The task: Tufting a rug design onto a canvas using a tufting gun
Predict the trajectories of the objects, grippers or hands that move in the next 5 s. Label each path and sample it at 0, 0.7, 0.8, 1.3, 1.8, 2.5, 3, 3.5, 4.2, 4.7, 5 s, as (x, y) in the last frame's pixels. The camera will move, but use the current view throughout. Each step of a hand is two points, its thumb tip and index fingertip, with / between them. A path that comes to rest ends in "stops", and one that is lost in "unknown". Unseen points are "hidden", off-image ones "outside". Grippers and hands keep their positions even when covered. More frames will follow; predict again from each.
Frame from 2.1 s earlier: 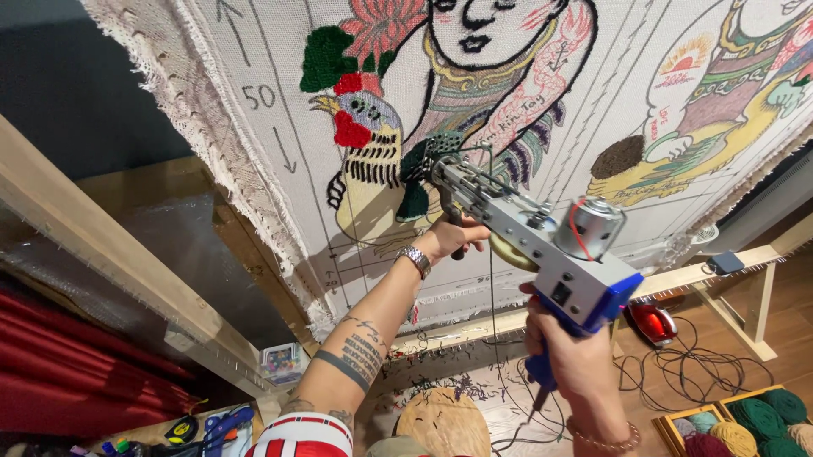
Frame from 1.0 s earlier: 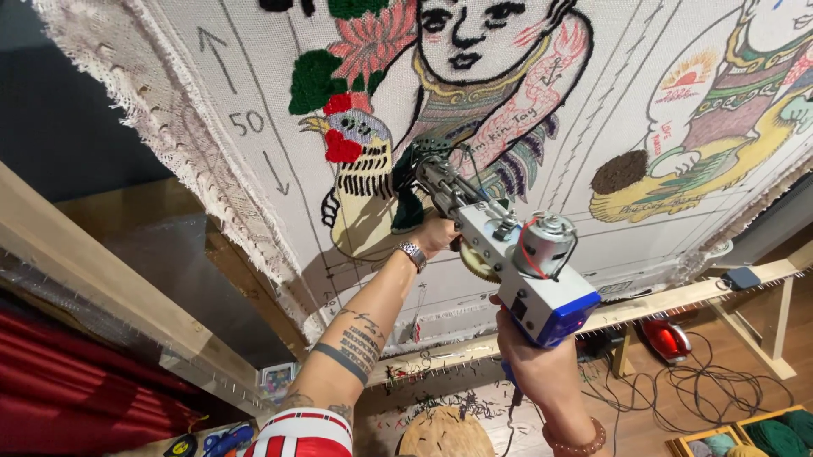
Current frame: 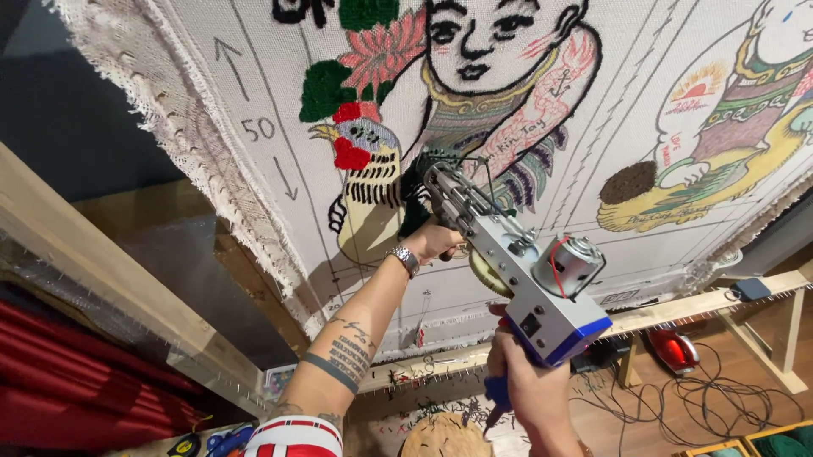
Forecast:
silver and blue tufting gun: (514, 263) (521, 259) (534, 268) (593, 313) (581, 324) (619, 318) (626, 320) (629, 320) (627, 317) (619, 318) (597, 320)
left hand: (462, 238)/(449, 252) (472, 234)/(475, 242) (485, 246)/(477, 256) (521, 273)/(511, 288) (515, 287)/(519, 296) (454, 229)/(443, 222) (431, 195)/(430, 193) (439, 210)/(429, 206) (435, 219)/(429, 221) (425, 214)/(425, 215) (451, 251)/(448, 241)
right hand: (501, 331)/(498, 312) (497, 332)/(491, 310) (513, 343)/(507, 317) (586, 404)/(586, 394) (575, 414)/(570, 392) (606, 400)/(600, 382) (611, 402)/(628, 408) (617, 401)/(627, 400) (616, 401)/(624, 398) (613, 399)/(602, 379) (596, 400)/(585, 377)

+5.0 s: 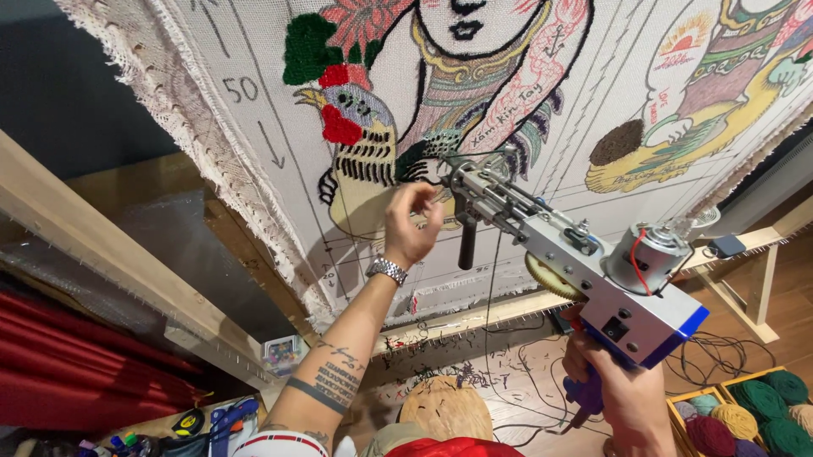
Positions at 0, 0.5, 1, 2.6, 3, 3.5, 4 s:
silver and blue tufting gun: (579, 261) (552, 253) (549, 250) (531, 231) (566, 246) (547, 247) (528, 235)
left hand: (440, 207)/(437, 198) (489, 230)/(473, 237) (488, 229)/(467, 234) (475, 206)/(454, 212) (498, 218)/(474, 230) (491, 231)/(486, 236) (482, 220)/(467, 226)
right hand: (578, 334)/(568, 315) (549, 324)/(540, 310) (548, 320)/(538, 307) (528, 297)/(535, 273) (562, 316)/(555, 295) (544, 318)/(537, 301) (526, 300)/(519, 285)

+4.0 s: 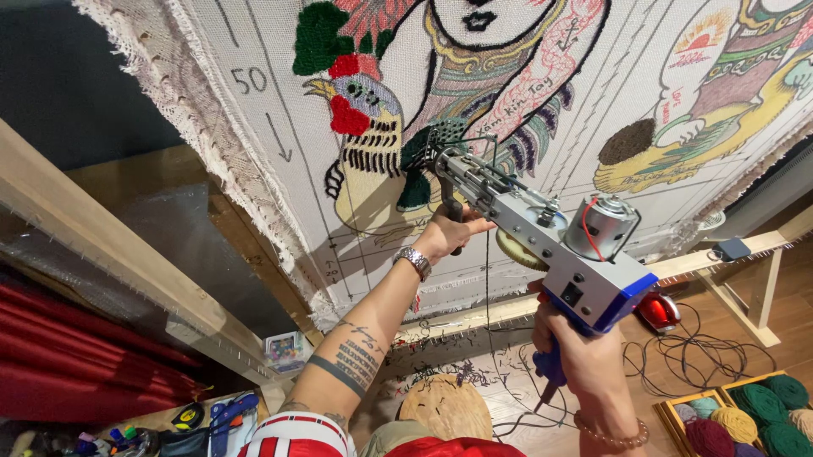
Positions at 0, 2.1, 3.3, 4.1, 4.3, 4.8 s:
silver and blue tufting gun: (544, 239) (534, 220) (617, 264) (620, 259) (619, 262) (611, 267)
left hand: (495, 222)/(478, 228) (473, 210)/(479, 224) (530, 237)/(525, 232) (427, 155)/(428, 153) (430, 171)/(430, 169) (433, 159)/(428, 154)
right hand: (544, 307)/(536, 291) (526, 285)/(525, 268) (608, 342)/(616, 337) (612, 336)/(611, 327) (611, 337)/(599, 318) (607, 344)/(597, 323)

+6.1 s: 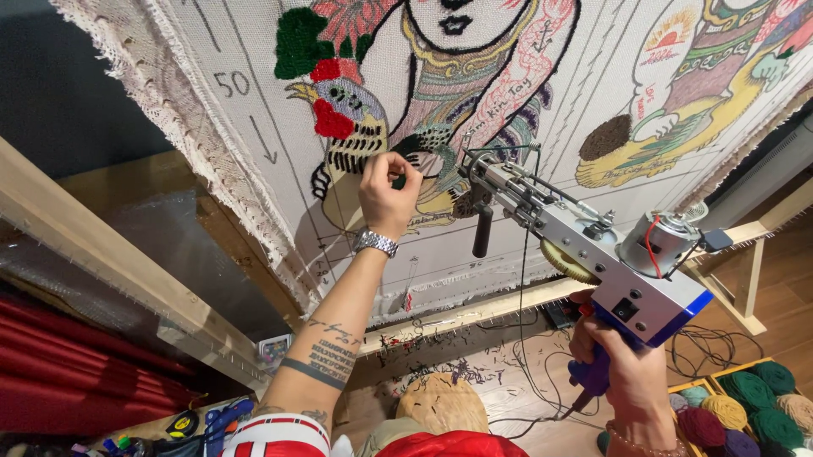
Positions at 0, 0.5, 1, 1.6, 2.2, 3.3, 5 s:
silver and blue tufting gun: (591, 250) (581, 251) (540, 244) (521, 234) (502, 222) (576, 262) (539, 328)
left hand: (406, 167)/(405, 168) (438, 186)/(432, 192) (479, 230)/(467, 236) (468, 225)/(465, 224) (455, 216)/(450, 212) (485, 232)/(473, 242) (501, 318)/(499, 321)
right hand: (589, 321)/(581, 305) (580, 324)/(564, 303) (539, 317)/(528, 305) (519, 301)/(506, 285) (485, 283)/(476, 272) (575, 329)/(573, 320) unknown

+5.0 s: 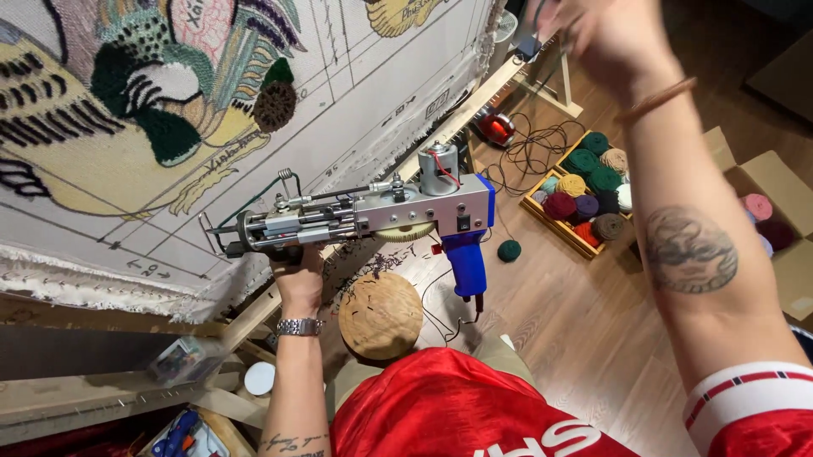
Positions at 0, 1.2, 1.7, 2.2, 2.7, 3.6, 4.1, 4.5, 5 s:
silver and blue tufting gun: (394, 213) (422, 144) (436, 135) (493, 110) (454, 136) (430, 199) (440, 189) (402, 217) (324, 232)
left hand: (355, 222)/(354, 226) (331, 169)/(332, 171) (347, 184)/(330, 153) (328, 328)/(325, 331) (383, 181)/(358, 170) (337, 200)/(336, 188) (327, 202)/(316, 220) (283, 230)/(275, 253) (209, 226)/(179, 268)

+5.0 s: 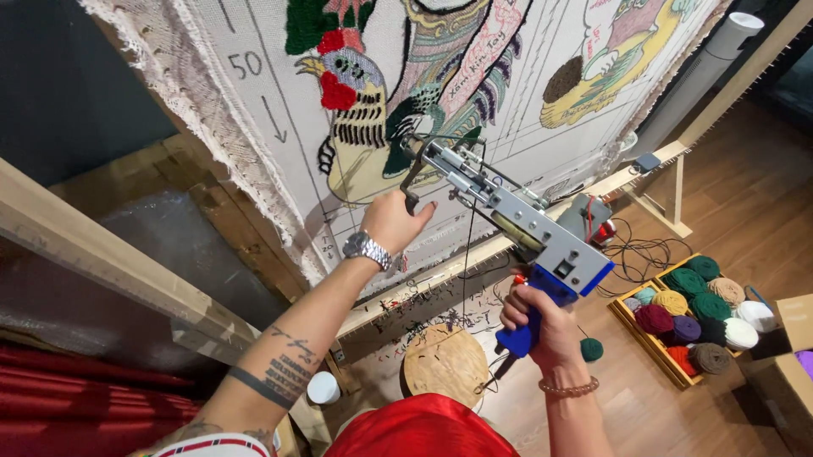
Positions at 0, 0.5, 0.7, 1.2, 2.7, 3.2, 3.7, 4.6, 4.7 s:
silver and blue tufting gun: (526, 225) (512, 197) (509, 194) (494, 176) (475, 144) (521, 170) (580, 173) (561, 173) (555, 172)
left hand: (437, 206)/(410, 226) (421, 183)/(394, 201) (421, 182)/(393, 199) (404, 165)/(380, 184) (386, 134)/(361, 148) (449, 163)/(439, 163) (505, 163)/(512, 167) (495, 174)/(498, 182) (490, 172)/(494, 181)
right hand: (516, 289)/(524, 297) (493, 256)/(508, 268) (492, 253)/(496, 254) (474, 234)/(472, 218) (451, 194)/(452, 189) (510, 226)/(503, 213) (581, 237)/(586, 238) (574, 234)/(571, 229) (567, 232)/(571, 229)

